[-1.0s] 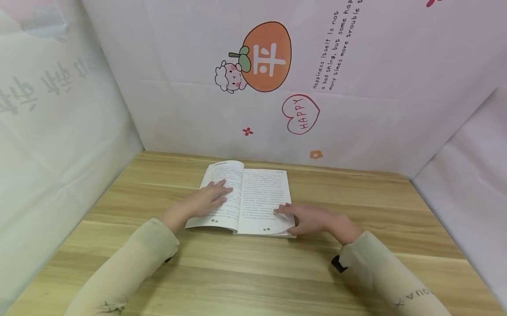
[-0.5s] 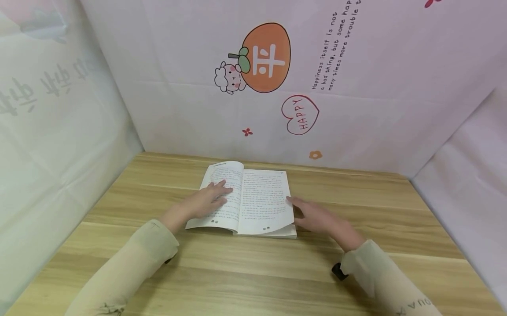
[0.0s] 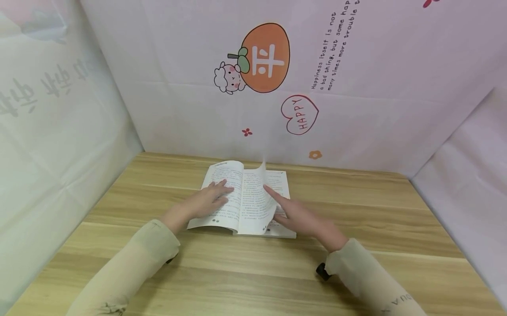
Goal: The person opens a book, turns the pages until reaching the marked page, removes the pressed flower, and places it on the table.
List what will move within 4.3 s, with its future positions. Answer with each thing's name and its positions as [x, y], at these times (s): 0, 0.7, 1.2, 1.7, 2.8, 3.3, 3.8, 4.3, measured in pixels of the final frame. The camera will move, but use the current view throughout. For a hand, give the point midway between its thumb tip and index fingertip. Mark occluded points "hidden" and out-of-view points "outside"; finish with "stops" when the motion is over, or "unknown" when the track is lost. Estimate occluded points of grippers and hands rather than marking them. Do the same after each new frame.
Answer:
left hand: [236, 194] [239, 183] [245, 191] [244, 193] [236, 196] [236, 198] [239, 197] [239, 189]
right hand: [273, 202] [245, 215] [235, 229] [240, 227] [281, 230] [286, 226] [286, 207] [260, 202]

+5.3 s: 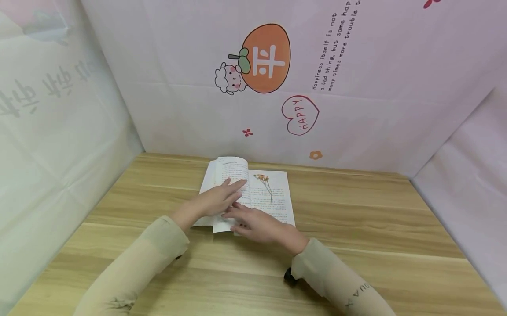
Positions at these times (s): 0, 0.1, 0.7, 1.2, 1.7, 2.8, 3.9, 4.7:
left hand: [248, 187] [248, 187] [242, 188] [238, 195] [233, 195] unknown
right hand: [231, 223] [232, 223] [246, 212] [266, 190] [278, 186] [276, 192] [280, 186] [312, 183]

